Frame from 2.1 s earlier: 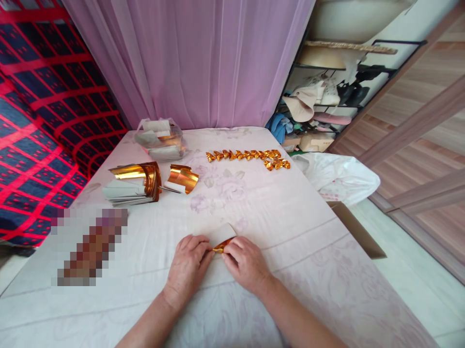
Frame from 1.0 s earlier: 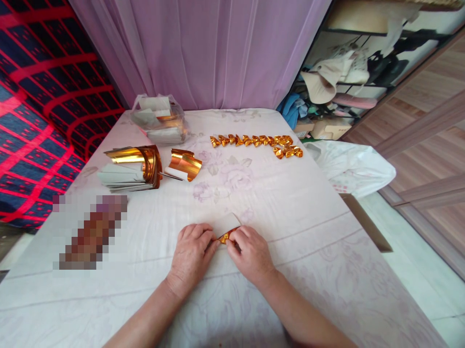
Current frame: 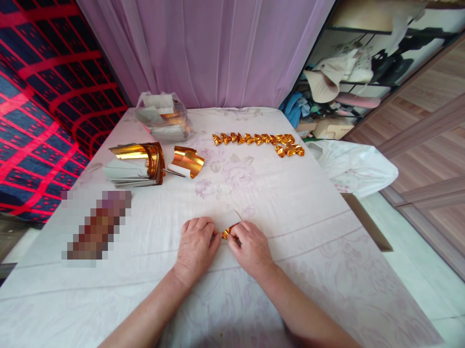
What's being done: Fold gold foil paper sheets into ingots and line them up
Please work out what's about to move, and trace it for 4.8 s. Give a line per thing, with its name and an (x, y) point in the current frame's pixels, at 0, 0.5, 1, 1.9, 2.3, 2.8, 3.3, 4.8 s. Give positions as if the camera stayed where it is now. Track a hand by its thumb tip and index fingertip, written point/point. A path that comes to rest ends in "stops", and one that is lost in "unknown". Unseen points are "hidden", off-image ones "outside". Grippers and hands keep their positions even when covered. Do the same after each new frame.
gold foil paper sheet: (227, 227) (227, 228) (226, 228) (227, 228) (229, 228) (227, 229) (228, 230) (231, 236)
left hand: (217, 233)/(215, 237) (217, 234)/(215, 238) (215, 233)/(214, 236) (218, 234)/(220, 235) (218, 249)/(224, 239) (214, 246)/(224, 236) (213, 244)/(224, 234) (223, 250)/(226, 240)
right hand: (233, 233)/(233, 240) (232, 233)/(233, 240) (231, 234)/(231, 239) (231, 236)/(228, 238) (234, 244)/(227, 238) (229, 248)/(223, 242) (230, 253)/(222, 244) (244, 246)/(236, 240)

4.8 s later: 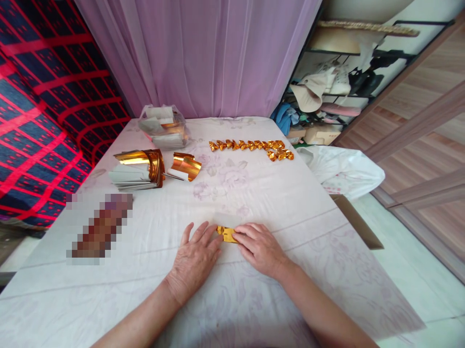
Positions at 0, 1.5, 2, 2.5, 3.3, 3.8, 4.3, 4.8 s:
left hand: (220, 247)/(222, 238) (225, 260)/(227, 241) (226, 259)/(227, 241) (226, 259)/(227, 240) (227, 259)/(230, 238) stops
right hand: (239, 242)/(232, 238) (232, 229)/(235, 234) (240, 241)/(238, 241) (240, 239)/(237, 241) (231, 229)/(232, 233) (238, 231)/(238, 234) stops

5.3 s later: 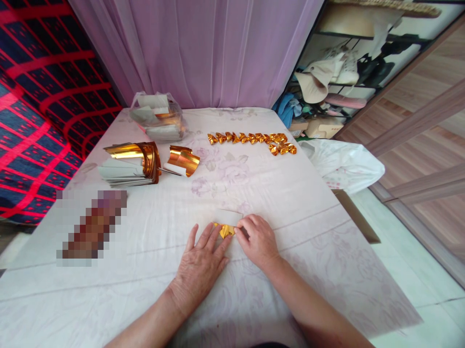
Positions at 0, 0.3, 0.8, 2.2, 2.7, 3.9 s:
left hand: (229, 256)/(231, 236) (229, 255)/(231, 236) (229, 254)/(231, 235) (214, 240)/(221, 229) (219, 234)/(222, 228) (211, 245)/(222, 238)
right hand: (238, 226)/(238, 230) (238, 227)/(238, 230) (235, 229)/(238, 231) (236, 236)/(228, 232) (235, 237)/(228, 231) (228, 237)/(231, 236)

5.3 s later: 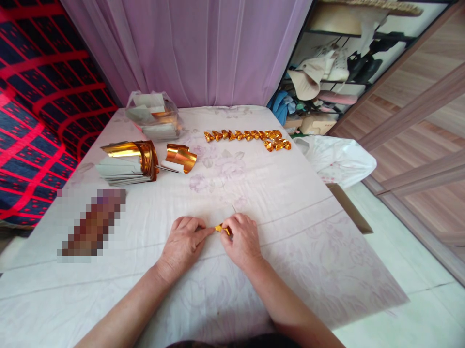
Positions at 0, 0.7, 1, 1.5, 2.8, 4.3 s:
left hand: (203, 235)/(217, 229) (204, 238)/(217, 230) (202, 238)/(215, 230) (225, 249)/(231, 235) (228, 248)/(231, 235) (217, 231)/(220, 226)
right hand: (225, 230)/(224, 230) (227, 231)/(224, 230) (226, 231)/(223, 230) (237, 226)/(228, 224) (243, 217)/(237, 218) (231, 231)/(226, 227)

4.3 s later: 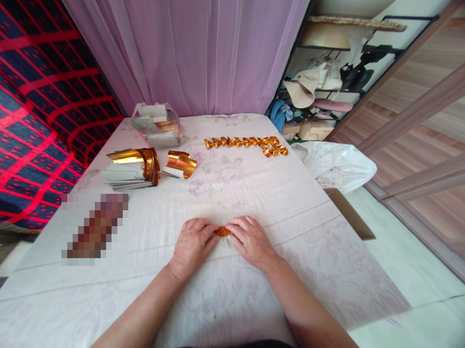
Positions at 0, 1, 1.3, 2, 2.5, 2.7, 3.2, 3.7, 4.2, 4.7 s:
left hand: (215, 236)/(218, 231) (214, 231)/(212, 232) (214, 231)/(212, 232) (214, 229)/(215, 232) (217, 231)/(215, 231) (215, 231)/(216, 231) (210, 230)/(218, 228) (208, 231)/(219, 225) (206, 234)/(216, 230) (215, 232)/(215, 225)
right hand: (229, 236)/(224, 232) (231, 227)/(232, 232) (231, 225)/(231, 231) (232, 227)/(231, 230) (226, 229)/(230, 228) (231, 228)/(231, 229) (237, 228)/(228, 224) (233, 230)/(222, 223) (237, 233)/(225, 227) (228, 246)/(223, 237)

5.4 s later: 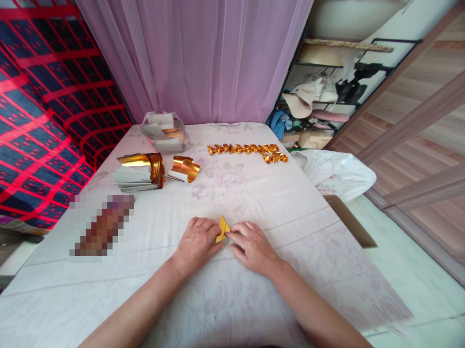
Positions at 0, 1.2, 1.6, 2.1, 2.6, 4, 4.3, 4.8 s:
left hand: (221, 240)/(220, 234) (212, 237)/(214, 236) (209, 231)/(214, 218) (210, 230)/(213, 224) (210, 239)/(216, 232) (212, 237)/(214, 235) stops
right hand: (232, 245)/(224, 236) (230, 242)/(226, 245) (223, 247)/(220, 239) (222, 247)/(219, 240) (221, 244)/(220, 241) (223, 230)/(223, 235) stops

